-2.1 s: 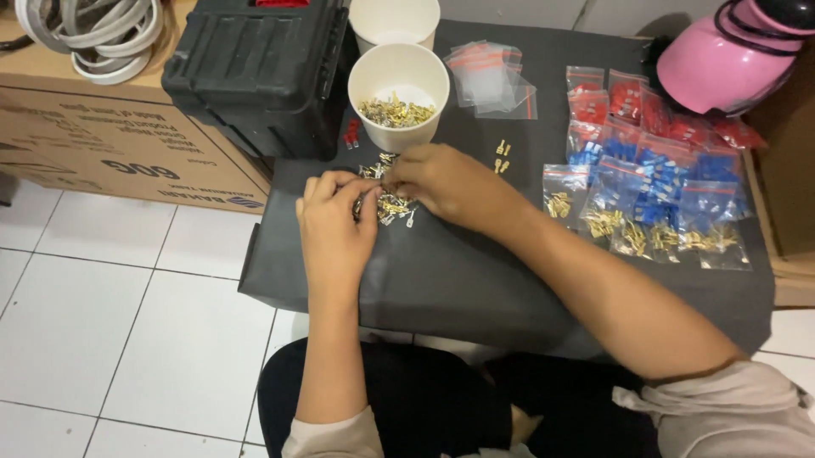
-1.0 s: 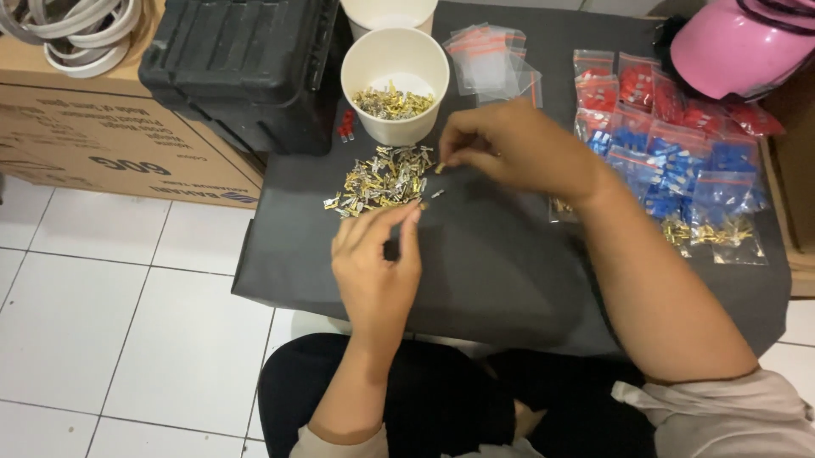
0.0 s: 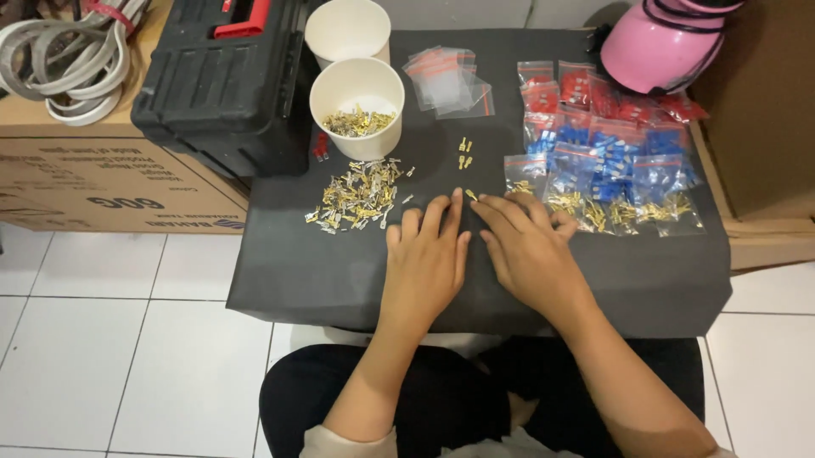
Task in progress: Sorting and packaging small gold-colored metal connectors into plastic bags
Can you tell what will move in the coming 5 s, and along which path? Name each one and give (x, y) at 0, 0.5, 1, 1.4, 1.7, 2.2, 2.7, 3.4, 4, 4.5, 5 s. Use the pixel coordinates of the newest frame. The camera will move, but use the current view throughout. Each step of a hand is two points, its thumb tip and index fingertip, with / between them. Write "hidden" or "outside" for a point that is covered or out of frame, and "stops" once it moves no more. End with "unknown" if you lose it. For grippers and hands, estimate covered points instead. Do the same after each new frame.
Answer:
gold metal connector: (457, 191) (463, 189) (464, 179) stops
gold metal connector: (471, 195) (472, 186) (480, 181) (470, 179) (471, 179) (473, 177) stops
left hand: (465, 234)/(457, 196) (475, 233)/(465, 194) (479, 228)/(453, 195) (478, 230)/(457, 190) (478, 230)/(462, 191) (477, 227)/(457, 187) (479, 228)/(460, 191) (475, 229)/(461, 198) (400, 223)/(404, 206) (316, 196)/(317, 189) (282, 197)/(284, 179)
right hand: (485, 232)/(477, 208) (491, 230)/(481, 193) (488, 218)/(490, 184) (488, 219)/(484, 186) (485, 218)/(486, 185) (485, 218)/(485, 186) (486, 220)/(483, 190) (488, 223)/(479, 198) (465, 243)/(444, 228) (439, 224)/(444, 226) (334, 192)/(309, 182)

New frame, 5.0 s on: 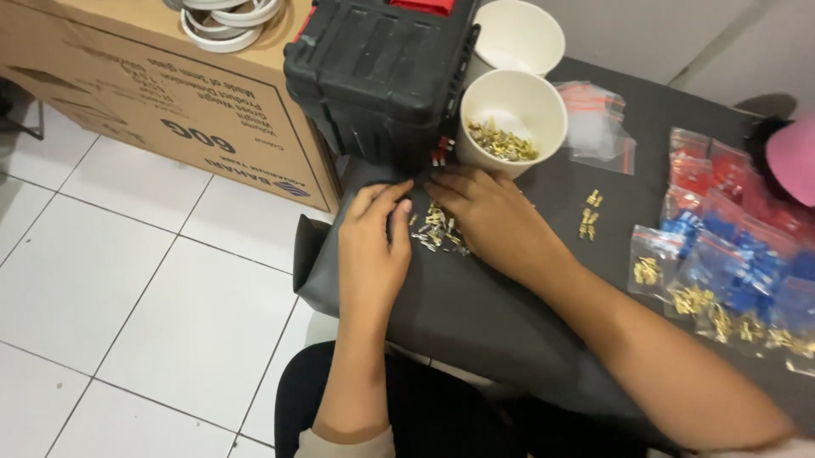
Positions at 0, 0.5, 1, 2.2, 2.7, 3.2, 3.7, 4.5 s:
gold metal connector: hidden (410, 215) (405, 228) (574, 288) (580, 277) (591, 252) (604, 256) (575, 242)
gold metal connector: hidden hidden hidden (597, 266) (603, 259) (591, 246) stops
left hand: (407, 203)/(415, 184) (396, 223)/(397, 203) (405, 238)/(400, 230) (575, 297)/(570, 295) (593, 338)/(583, 285) (594, 317)/(591, 258) (605, 333)/(607, 273) (576, 304)/(562, 251)
right hand: (453, 211)/(428, 190) (451, 206)/(443, 198) (418, 217)/(415, 214) (618, 270)/(611, 271) (608, 291)/(597, 273) (605, 282)/(614, 251) (620, 298)/(625, 262) (605, 389)/(623, 379)

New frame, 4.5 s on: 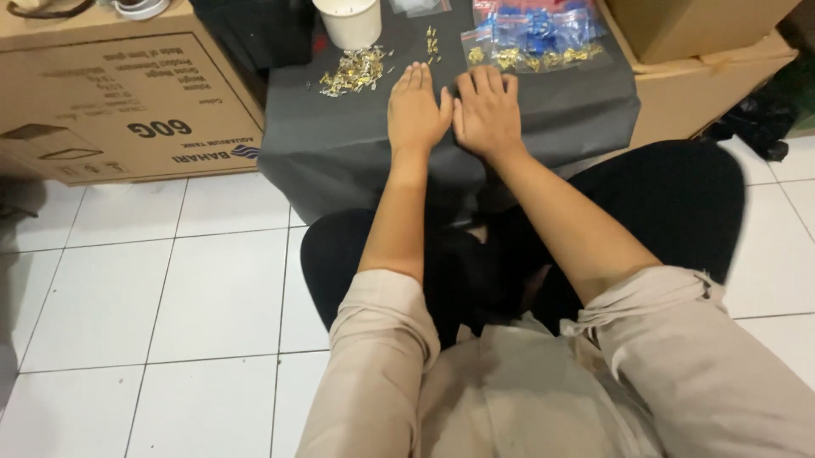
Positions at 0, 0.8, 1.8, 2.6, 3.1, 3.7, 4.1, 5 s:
gold metal connector: (438, 59) (438, 59) (438, 59) (439, 47) (439, 37) (439, 49) stops
left hand: (444, 90)/(422, 63) (448, 87)/(427, 62) (433, 84)/(426, 58) (432, 79)/(426, 44) (433, 79)/(425, 55) (435, 79)/(431, 47) (431, 73)/(426, 59) (322, 62)/(320, 58)
right hand: (455, 98)/(460, 86) (454, 130)/(458, 101) (439, 126)/(447, 101) (441, 68)/(441, 40) (444, 56)/(448, 33) (446, 61)/(443, 48) (441, 73)/(449, 75) (352, 2)/(347, 3)

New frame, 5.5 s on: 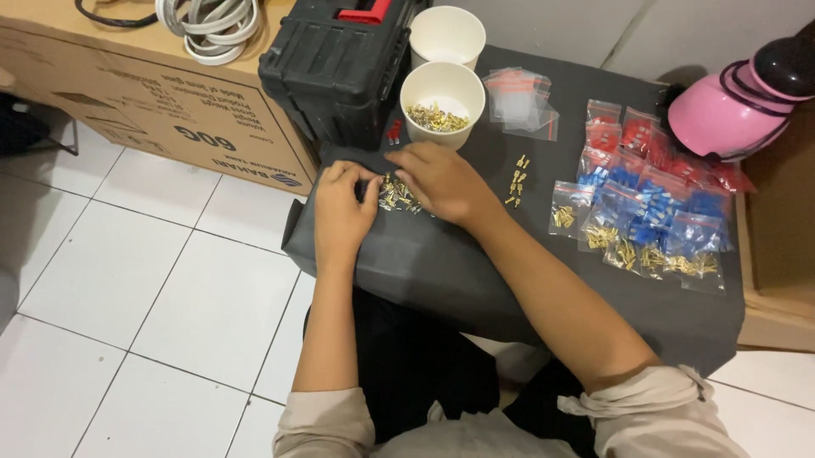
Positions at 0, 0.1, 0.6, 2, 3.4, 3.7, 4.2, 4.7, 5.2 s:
small clear zip bag: hidden hidden hidden hidden hidden hidden hidden (592, 123) (603, 94)
gold metal connector: hidden hidden hidden (525, 232) (516, 215) stops
left hand: (379, 181)/(375, 181) (380, 181)/(375, 182) (374, 178)/(375, 179) (492, 221)/(491, 221) (505, 222)/(504, 219) (488, 216)/(492, 213) (495, 221)/(498, 219) (524, 154)/(541, 144) (601, 59)/(619, 70)
right hand: (400, 174)/(388, 161) (398, 178)/(385, 167) (398, 182)/(393, 181) (530, 223)/(533, 224) (536, 215)/(532, 209) (539, 127)/(532, 115) (532, 119)/(529, 118) (593, 132)/(588, 113) (625, 108)/(609, 96)

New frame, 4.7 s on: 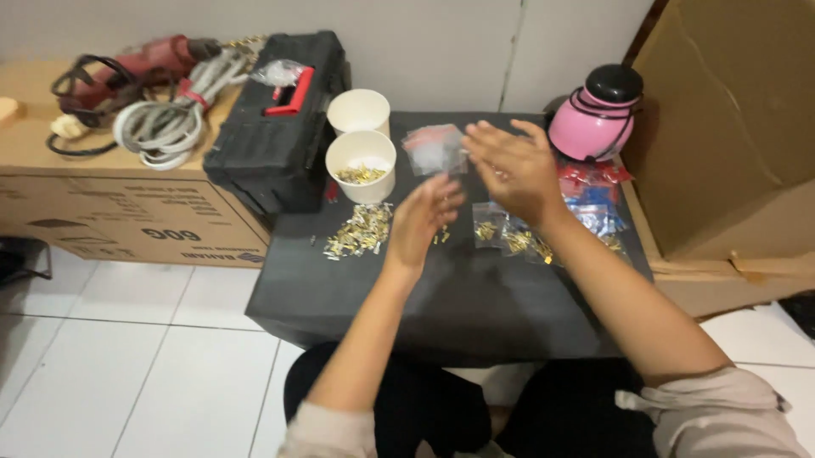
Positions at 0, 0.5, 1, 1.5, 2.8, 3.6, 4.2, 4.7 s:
small clear zip bag: (469, 150) (474, 128) (499, 147) (489, 145) (480, 128) (491, 143) (485, 144) (479, 134)
left hand: (426, 184)/(444, 175) (463, 105)/(482, 110) (490, 146)/(487, 140) (487, 152)/(480, 148) (455, 127)/(456, 142) (484, 155)/(492, 130) (493, 157)/(491, 135) (479, 141)/(486, 122)
right hand: (473, 157)/(461, 143) (490, 135)/(478, 129) (505, 140)/(496, 128) (503, 146)/(490, 150) (495, 144)/(499, 128) (487, 150)/(488, 137) (499, 148)/(498, 155) (494, 147)/(496, 131)

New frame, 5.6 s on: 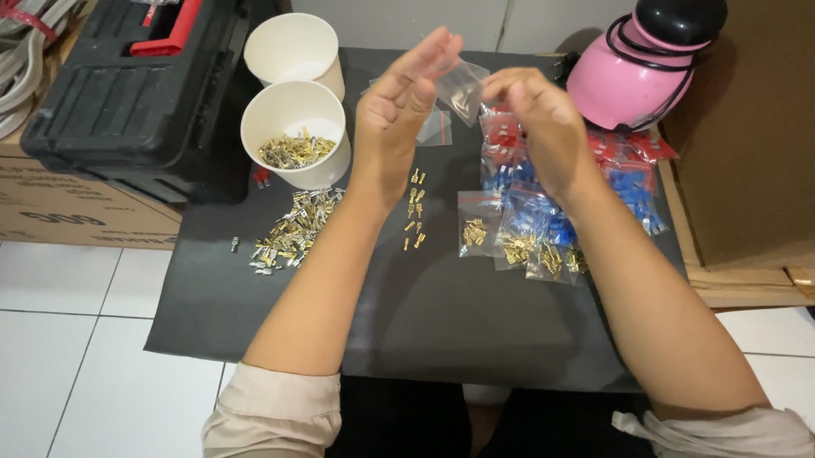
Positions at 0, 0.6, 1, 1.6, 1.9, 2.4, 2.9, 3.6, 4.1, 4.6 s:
small clear zip bag: (460, 87) (433, 73) (426, 76) (425, 87) (430, 88) (453, 110) (421, 92) (444, 104) (440, 100) (421, 91)
gold metal connector: (414, 178) (414, 178) (414, 178) (417, 179) (467, 109) (480, 97) hidden hidden hidden hidden
gold metal connector: (422, 178) (422, 178) (422, 178) (422, 178) (422, 178) (422, 178) (422, 178) (468, 95) hidden hidden
left hand: (432, 85)/(446, 40) (428, 74)/(423, 32) (430, 76)/(422, 36) (448, 93)/(431, 46) (456, 100)/(444, 62) (481, 128)/(476, 90) (442, 98)/(430, 65) (467, 116)/(461, 80) (464, 110)/(455, 75) (443, 96)/(433, 63)
right hand: (507, 90)/(485, 111) (460, 140)/(458, 142) (438, 172)/(419, 165) (432, 160)/(432, 171) (493, 98)/(475, 112) (502, 82)/(487, 96) (443, 165)/(424, 167) (469, 100)/(468, 98) (470, 114)/(467, 115) (429, 189)/(403, 194)

